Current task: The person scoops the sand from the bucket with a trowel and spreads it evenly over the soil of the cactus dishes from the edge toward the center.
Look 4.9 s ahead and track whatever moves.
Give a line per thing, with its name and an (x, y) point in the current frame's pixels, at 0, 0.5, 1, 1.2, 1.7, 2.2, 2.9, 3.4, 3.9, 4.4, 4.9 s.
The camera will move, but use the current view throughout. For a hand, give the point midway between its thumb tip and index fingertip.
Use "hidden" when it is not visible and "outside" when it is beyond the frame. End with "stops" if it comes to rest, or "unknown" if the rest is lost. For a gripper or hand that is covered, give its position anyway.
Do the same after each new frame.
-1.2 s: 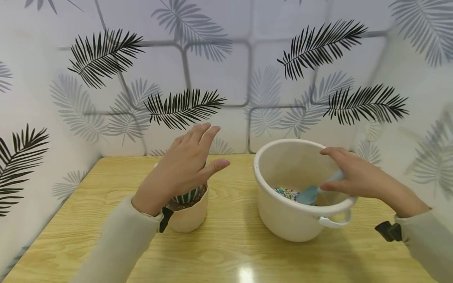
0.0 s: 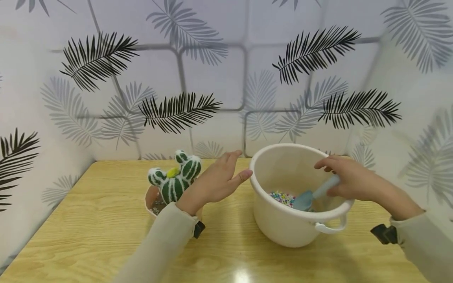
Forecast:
light blue trowel: (316, 194) (315, 192) (311, 190) (310, 189) (303, 184) (305, 180) (304, 177) (298, 186) (294, 193) (297, 187) (299, 183)
left hand: (246, 159) (257, 161) (258, 172) (258, 171) (256, 168) stops
right hand: (314, 177) (309, 172) (305, 175) (303, 171) (296, 165) (302, 157) (301, 157) (295, 166) (288, 174) (296, 159) (300, 155)

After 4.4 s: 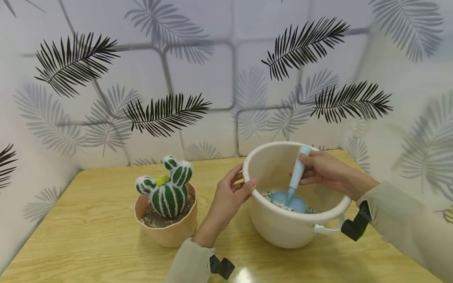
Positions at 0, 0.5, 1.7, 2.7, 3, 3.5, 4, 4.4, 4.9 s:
light blue trowel: (293, 186) (294, 182) (294, 171) (308, 160) (309, 157) (307, 156) (304, 156) (297, 157) (283, 160)
left hand: (249, 169) (250, 169) (249, 168) (229, 169) (220, 171) (199, 179) (171, 180) (146, 181) (132, 182)
right hand: (290, 157) (294, 153) (304, 144) (331, 138) (333, 138) (333, 141) (330, 142) (324, 143) (310, 146)

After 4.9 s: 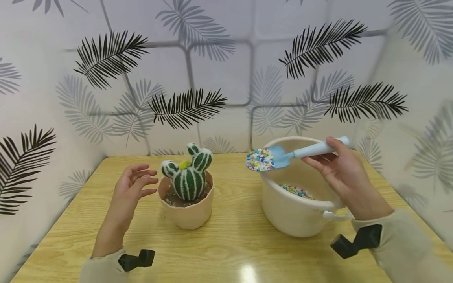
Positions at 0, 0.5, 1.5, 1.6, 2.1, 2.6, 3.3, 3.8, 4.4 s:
light blue trowel: (297, 153) (283, 153) (262, 156) (261, 156) (254, 160) (248, 164) (244, 166) stops
left hand: (158, 167) (155, 169) (162, 172) (163, 172) (164, 172) (164, 171) (166, 171) (172, 182) (174, 185)
right hand: (323, 140) (308, 139) (284, 140) (284, 140) (275, 143) (268, 146) (262, 148) (257, 147) (256, 148)

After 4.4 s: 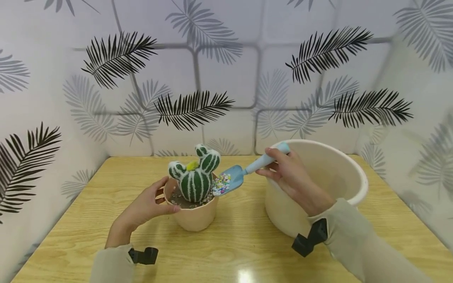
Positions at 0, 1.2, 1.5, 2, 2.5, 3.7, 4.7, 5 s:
left hand: (180, 186) (180, 189) (184, 188) (185, 188) (185, 187) (185, 186) (185, 185) (187, 193)

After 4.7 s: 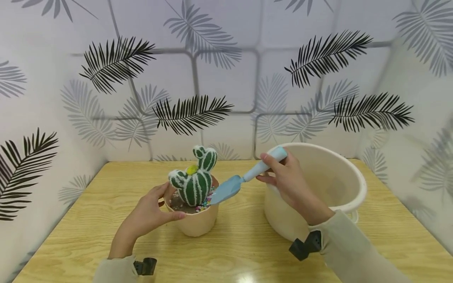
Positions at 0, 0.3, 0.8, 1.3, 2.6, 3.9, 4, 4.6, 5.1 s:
light blue trowel: (247, 177) (245, 178) (246, 177) (252, 173) (304, 154) (340, 150) (339, 150) (334, 155) (328, 160)
left hand: (183, 191) (185, 199) (183, 191) (175, 187) (197, 149) (250, 145) (252, 147) (256, 154) (263, 163)
right hand: (261, 156) (261, 157) (262, 156) (266, 151) (325, 134) (359, 132) (358, 132) (346, 136) (334, 138)

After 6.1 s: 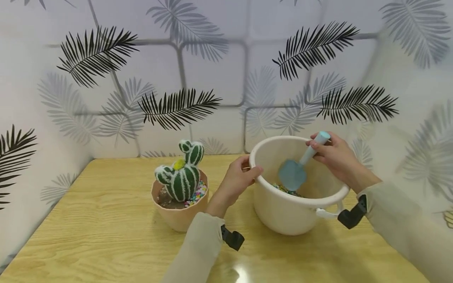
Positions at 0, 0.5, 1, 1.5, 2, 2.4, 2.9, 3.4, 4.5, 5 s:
light blue trowel: (304, 160) (300, 167) (296, 168) (292, 170) (289, 178) (295, 168) (283, 172) (283, 177) (287, 184) (295, 183)
right hand: (303, 141) (297, 149) (295, 149) (290, 153) (285, 161) (294, 150) (285, 157) (283, 161) (283, 165) (289, 156)

